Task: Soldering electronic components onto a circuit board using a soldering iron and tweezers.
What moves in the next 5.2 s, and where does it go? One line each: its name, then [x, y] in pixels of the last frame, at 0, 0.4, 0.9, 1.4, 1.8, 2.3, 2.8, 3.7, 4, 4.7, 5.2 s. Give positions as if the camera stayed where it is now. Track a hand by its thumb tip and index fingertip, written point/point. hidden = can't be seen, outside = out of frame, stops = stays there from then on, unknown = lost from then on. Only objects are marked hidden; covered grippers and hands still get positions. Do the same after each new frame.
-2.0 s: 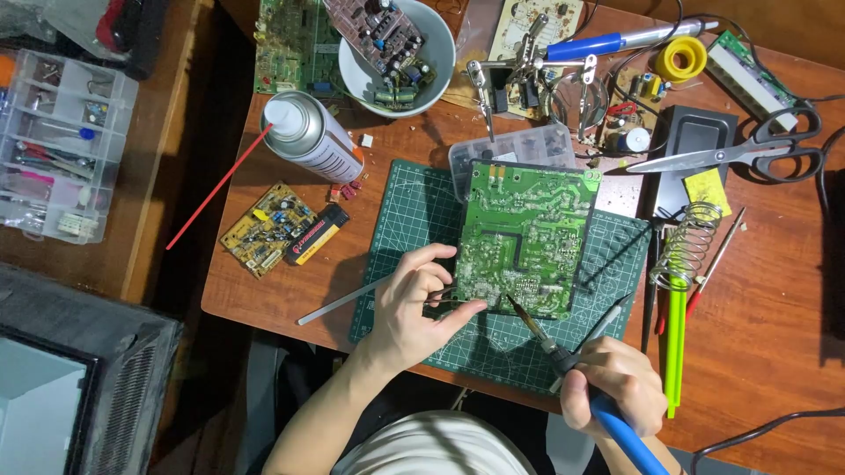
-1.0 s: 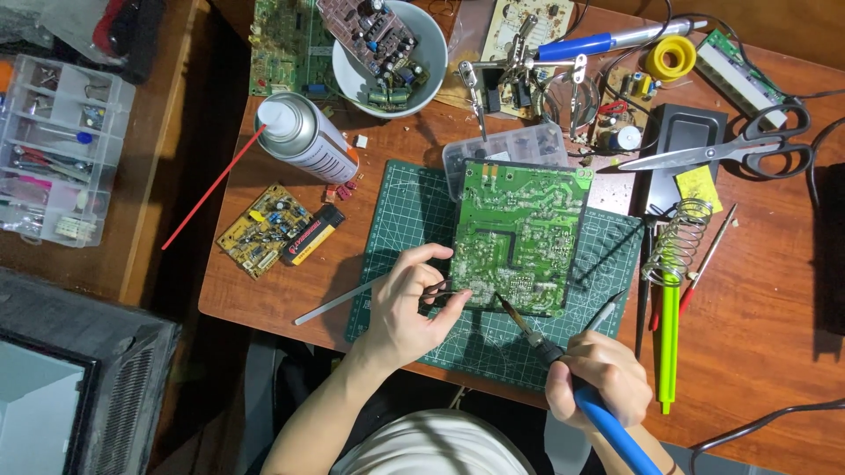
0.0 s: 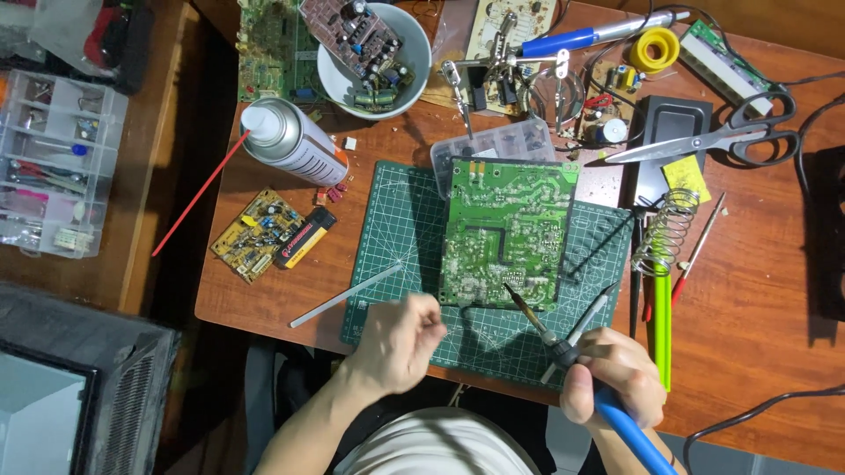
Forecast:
blue-handled soldering iron: [570, 360] [587, 354] [577, 368] [599, 359] [597, 359] [572, 346] [566, 344] [539, 321] [522, 319] stops
black tweezers: [426, 323] [447, 327] [470, 332] [474, 337] [461, 333] [455, 295] [453, 290] [414, 274] stops
left hand: [438, 328]/[437, 320] [463, 334]/[474, 315] [461, 336]/[460, 332] [468, 339]/[464, 338] [458, 338]/[458, 332] [449, 297]/[448, 290] [445, 296]/[442, 289] [411, 279]/[409, 272] stops
right hand: [582, 365]/[587, 369] [599, 353]/[608, 358] [579, 363]/[588, 371] [611, 360]/[616, 360] [610, 360]/[616, 363] [568, 346]/[576, 347] [571, 347]/[581, 354] [544, 321]/[554, 322] [528, 320]/[537, 324] [532, 324]/[541, 330] [526, 321]/[535, 325]

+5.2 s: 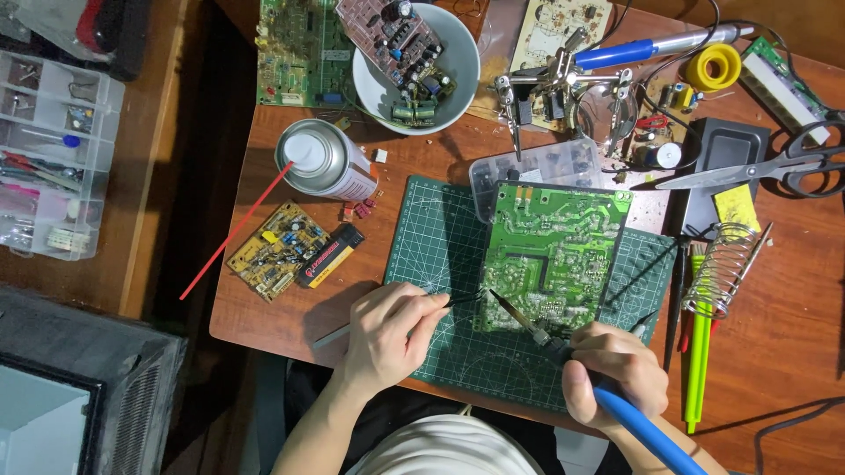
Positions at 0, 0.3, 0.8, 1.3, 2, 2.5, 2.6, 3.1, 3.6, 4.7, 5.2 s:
right hand: [573, 362]/[581, 363] [569, 362]/[575, 365] [564, 363]/[572, 367] [562, 362]/[569, 366] [566, 363]/[576, 367] [563, 362]/[571, 367] [565, 363]/[573, 368] [562, 364]/[570, 368] [563, 365]/[570, 369] [560, 365]/[570, 369] [551, 365]/[562, 369]

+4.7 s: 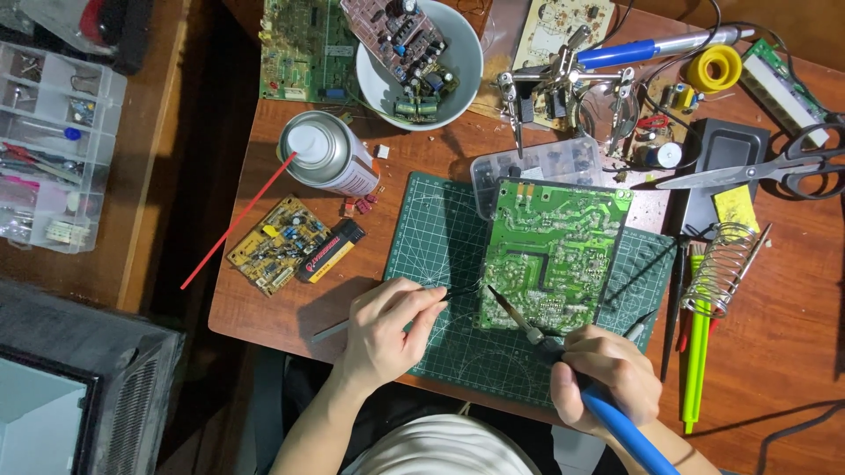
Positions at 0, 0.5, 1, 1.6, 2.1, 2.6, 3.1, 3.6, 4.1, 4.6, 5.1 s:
right hand: [559, 362]/[569, 366] [551, 361]/[562, 365] [554, 364]/[566, 368] [537, 369]/[548, 369] [536, 370]/[547, 368] [538, 372]/[546, 372] [551, 361]/[561, 364] [550, 359]/[561, 364] [542, 365]/[553, 367] [551, 359]/[562, 364] [559, 364]/[569, 366]

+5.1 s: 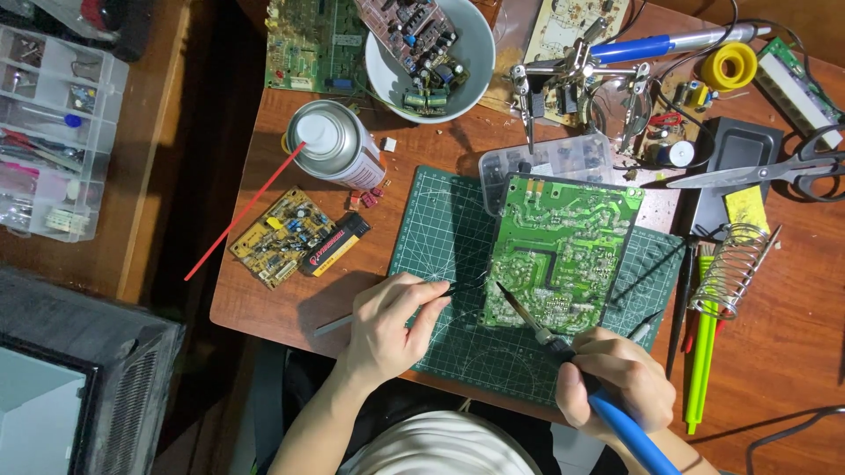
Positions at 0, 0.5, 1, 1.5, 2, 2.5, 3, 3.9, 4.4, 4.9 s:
blue-handled soldering iron: [566, 358] [563, 361] [555, 362] [549, 364] [565, 369] [556, 358] [554, 356] [579, 365] [562, 370] [561, 365]
black tweezers: [450, 288] [440, 290] [436, 290] [433, 290] [432, 289] [433, 288] [436, 288] [443, 292] [443, 292] [430, 314]
left hand: [445, 298]/[445, 288] [430, 302]/[431, 287] [428, 303]/[427, 285] [427, 304]/[426, 283] [425, 302]/[424, 283] [424, 302]/[428, 280] [426, 301]/[432, 279] [434, 304]/[440, 282] [435, 304]/[436, 283] [449, 311]/[426, 318]
right hand: [565, 363]/[576, 365] [561, 366]/[572, 371] [547, 370]/[556, 366] [542, 371]/[554, 369] [562, 378]/[574, 376] [555, 361]/[566, 369] [555, 359]/[566, 364] [587, 372]/[599, 370] [559, 370]/[568, 376] [558, 364]/[569, 374]

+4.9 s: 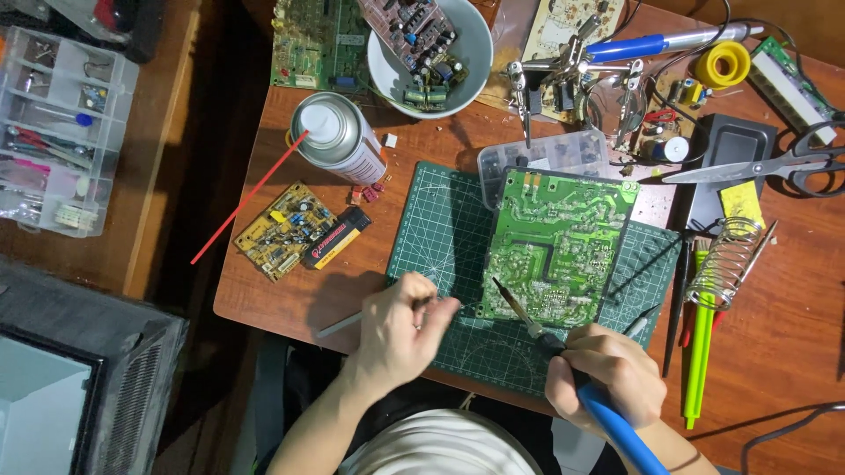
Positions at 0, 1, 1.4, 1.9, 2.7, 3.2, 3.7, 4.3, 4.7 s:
black tweezers: [430, 305] [458, 318] stops
left hand: [449, 302]/[427, 309] [479, 314]/[453, 318] [477, 314]/[462, 308] [477, 312]/[468, 302] [478, 311]/[466, 307] [476, 311]/[464, 310] [471, 309]/[472, 295] stops

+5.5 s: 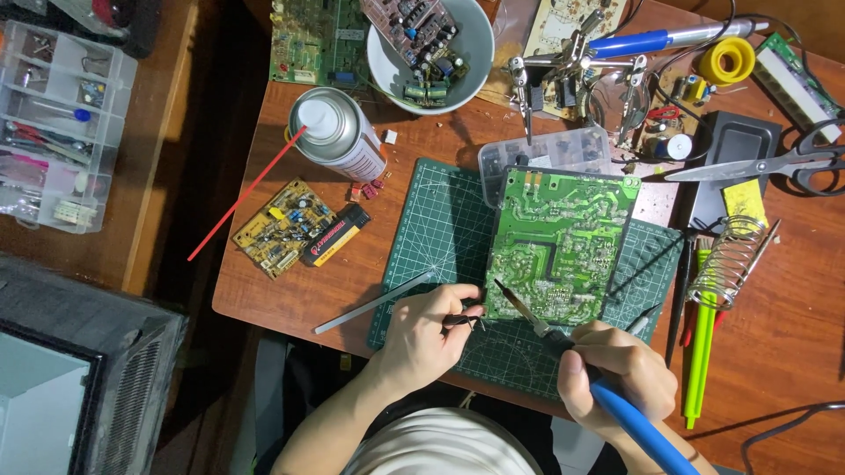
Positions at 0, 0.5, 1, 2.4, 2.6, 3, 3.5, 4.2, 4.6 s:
blue-handled soldering iron: [565, 351] [575, 354] [562, 353] [559, 357] [557, 357] [559, 357] [549, 356] [558, 358] [567, 363]
left hand: [471, 310]/[472, 294] [482, 308]/[474, 299] [481, 310]/[467, 304] [481, 309]/[467, 305] [481, 309]/[468, 306] [481, 309]/[469, 305] [481, 309]/[469, 304] [480, 309]/[466, 308] [481, 310]/[460, 313]
right hand: [570, 352]/[577, 363] [583, 354]/[590, 366] [563, 351]/[573, 362] [560, 360]/[570, 370] [558, 355]/[568, 369] [562, 357]/[570, 370] [547, 356]/[558, 366] [558, 359]/[567, 368] [574, 363]/[579, 375]

